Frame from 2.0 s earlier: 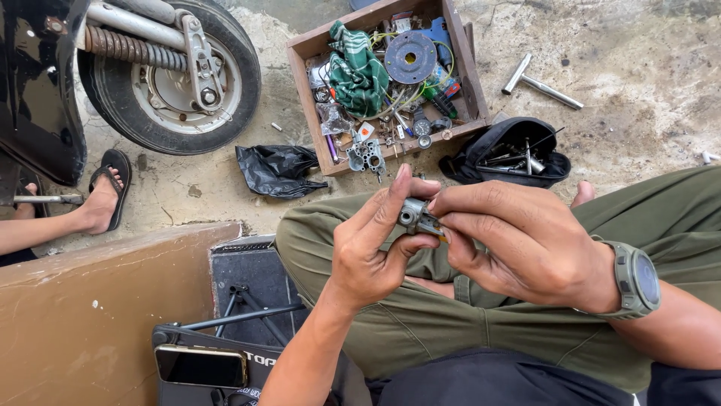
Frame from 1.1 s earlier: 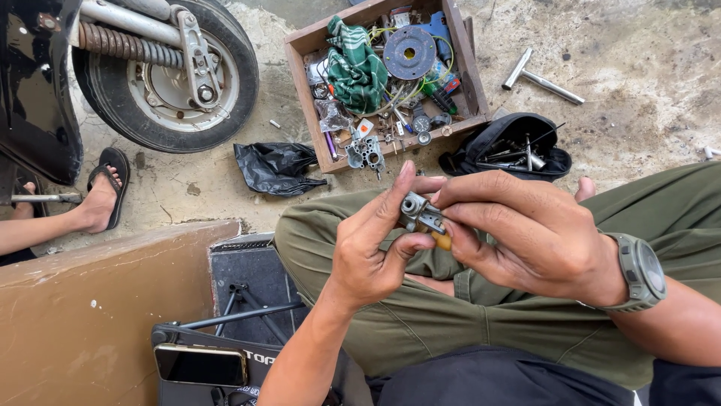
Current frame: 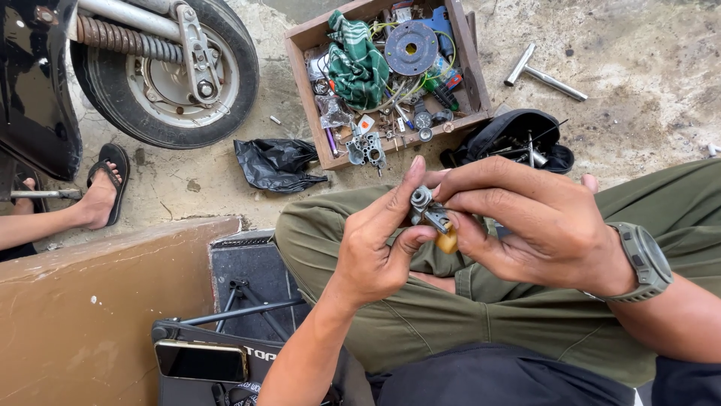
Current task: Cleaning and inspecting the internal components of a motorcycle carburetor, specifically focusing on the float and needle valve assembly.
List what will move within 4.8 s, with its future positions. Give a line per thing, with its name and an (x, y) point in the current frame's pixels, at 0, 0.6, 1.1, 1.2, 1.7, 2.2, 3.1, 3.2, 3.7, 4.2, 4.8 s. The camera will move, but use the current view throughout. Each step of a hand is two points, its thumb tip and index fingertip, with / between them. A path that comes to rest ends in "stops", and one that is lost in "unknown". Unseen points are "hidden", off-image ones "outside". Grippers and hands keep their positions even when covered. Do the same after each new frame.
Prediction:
left hand: (431, 230)/(418, 168) (428, 227)/(420, 164) (428, 227)/(420, 166) (427, 224)/(419, 169) (422, 219)/(417, 177) (420, 217)/(417, 184) stops
right hand: (456, 214)/(449, 209) (453, 210)/(449, 207) (453, 213)/(447, 206) (452, 219)/(446, 211) (452, 238)/(451, 224) (446, 249)/(458, 238) (446, 256)/(461, 242) (446, 251)/(464, 241) (447, 241)/(465, 238) (443, 247)/(464, 240) (445, 240)/(465, 237)

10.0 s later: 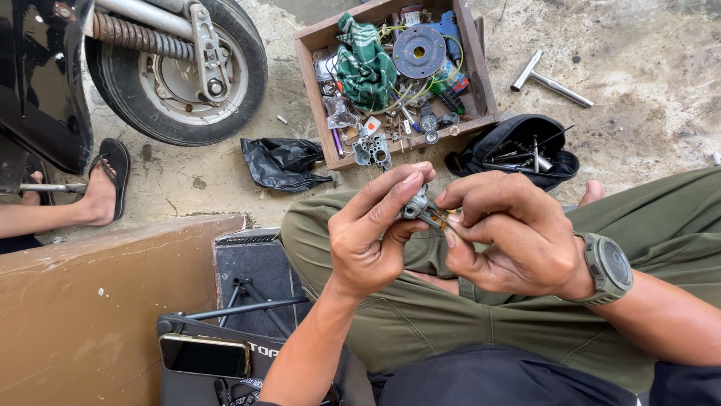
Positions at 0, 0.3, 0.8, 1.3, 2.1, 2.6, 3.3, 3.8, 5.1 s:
right hand: (452, 237)/(469, 239) (450, 238)/(471, 240) (452, 236)/(468, 238) (454, 239)/(478, 241) (452, 247)/(463, 241) (456, 246)/(470, 241) (453, 251)/(467, 245) stops

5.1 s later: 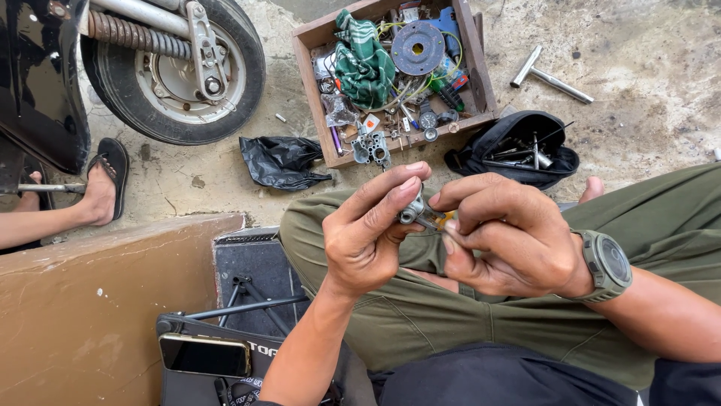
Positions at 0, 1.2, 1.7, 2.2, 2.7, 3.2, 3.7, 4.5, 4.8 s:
right hand: (452, 250)/(473, 247) (451, 242)/(475, 242) (451, 245)/(475, 242) (450, 244)/(469, 239) (451, 244)/(467, 239) (452, 241)/(476, 239) (450, 245)/(469, 239) (453, 233)/(472, 235) (453, 233)/(473, 233)

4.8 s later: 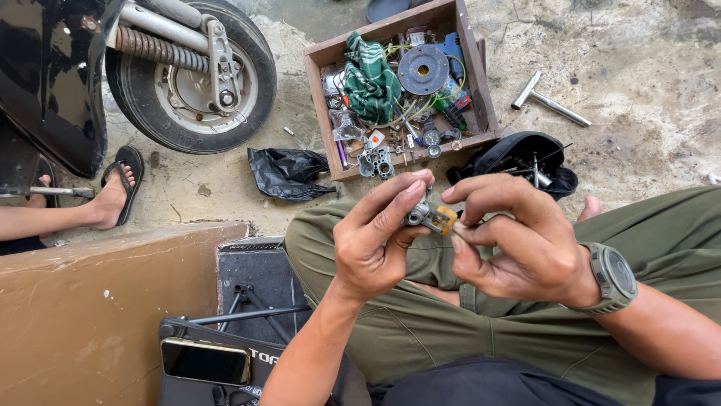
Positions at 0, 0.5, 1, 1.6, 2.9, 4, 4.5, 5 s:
grey carburetor cover with yellow float: (429, 217) (432, 218) (427, 212) (430, 215) (428, 220) (425, 224) (404, 172) (415, 188)
thin metal pick tool: (449, 228) (450, 232) (443, 228) (446, 228) (466, 214) (446, 234) (448, 219) (449, 204)
left hand: (423, 219)/(419, 190) (427, 220)/(426, 190) (425, 214)/(412, 178) (429, 218)/(426, 190) (424, 231)/(417, 192) (423, 238)/(415, 192) (407, 187)/(394, 139) (423, 204)/(408, 157)
right hand: (457, 242)/(476, 242) (458, 244)/(470, 241) (456, 239)/(468, 237) (457, 245)/(460, 234) (481, 221)/(481, 213) (463, 242)/(456, 237) (472, 212)/(487, 136) (460, 210)/(464, 195)

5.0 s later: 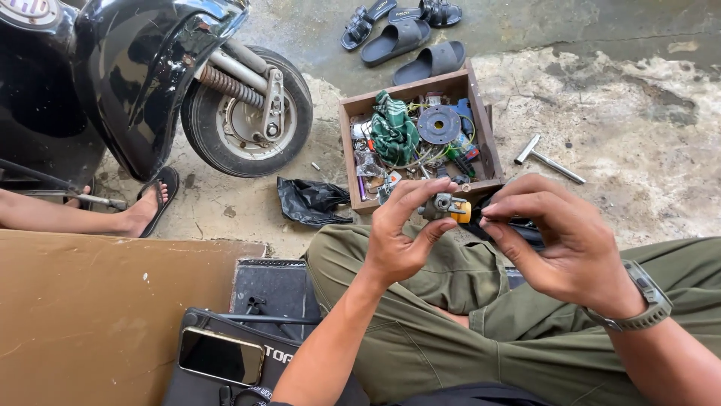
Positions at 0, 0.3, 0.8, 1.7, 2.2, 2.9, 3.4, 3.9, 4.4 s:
grey carburetor cover with yellow float: (448, 208) (456, 226) (468, 246) (469, 254) (471, 254) (469, 260) (470, 253) stops
thin metal pick tool: (479, 220) (494, 228) (526, 242) (502, 258) (500, 258) (498, 263) (500, 257) (498, 258) (489, 255)
left hand: (454, 222)/(445, 181) (458, 238)/(448, 206) (471, 261)/(459, 220) (472, 268)/(458, 240) (475, 267)/(460, 241) (473, 268)/(459, 245) (477, 268)/(459, 237) (473, 266)/(461, 234) (474, 266)/(463, 224)
right hand: (488, 226)/(491, 213) (504, 230)/(498, 222) (538, 248)/(558, 238) (520, 266)/(537, 261) (515, 264)/(533, 262) (516, 277)/(534, 276) (515, 270)/(528, 272) (513, 272)/(524, 272) (508, 274)/(523, 275)

